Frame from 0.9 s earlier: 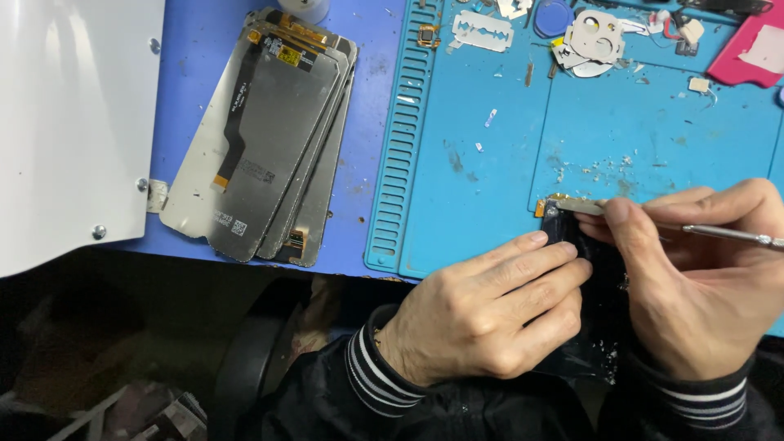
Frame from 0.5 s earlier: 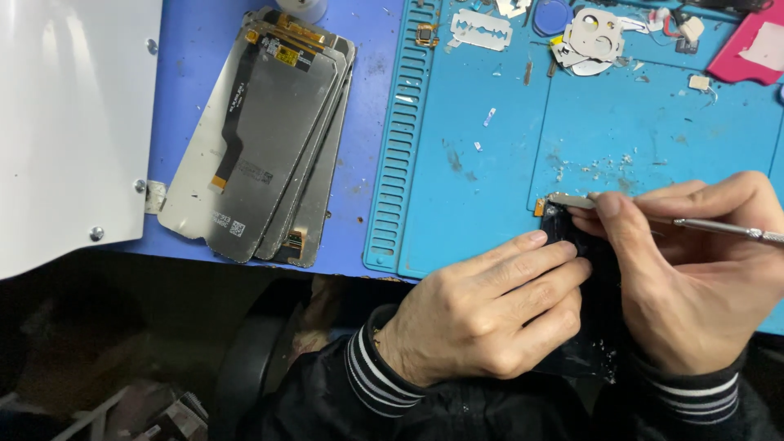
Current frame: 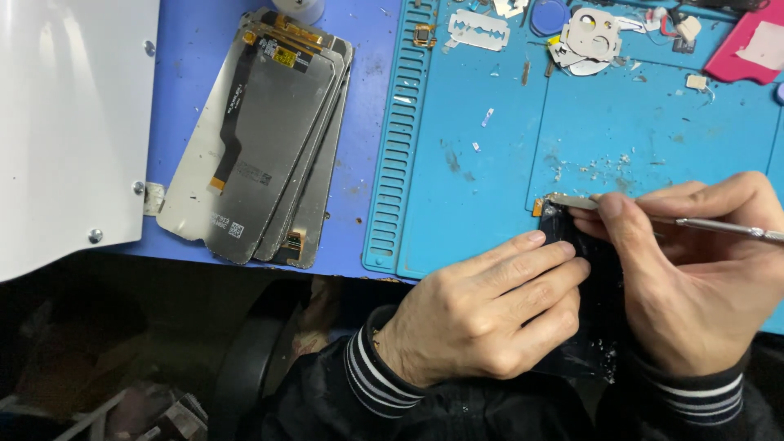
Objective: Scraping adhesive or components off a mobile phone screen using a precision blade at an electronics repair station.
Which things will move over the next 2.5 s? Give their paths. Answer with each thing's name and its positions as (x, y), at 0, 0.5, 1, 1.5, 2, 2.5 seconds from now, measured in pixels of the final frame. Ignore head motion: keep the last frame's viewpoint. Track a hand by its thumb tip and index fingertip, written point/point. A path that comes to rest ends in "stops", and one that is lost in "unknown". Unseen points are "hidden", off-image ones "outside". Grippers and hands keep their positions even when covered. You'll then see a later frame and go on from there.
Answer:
metal precision blade knife: (671, 220) (678, 224) (670, 220) (685, 233) (683, 224) (693, 231)
right hand: (613, 187)/(669, 217) (623, 191)/(686, 217) (612, 186)/(667, 216) (635, 189)/(684, 228) (630, 185)/(683, 215) (640, 192)/(703, 226)

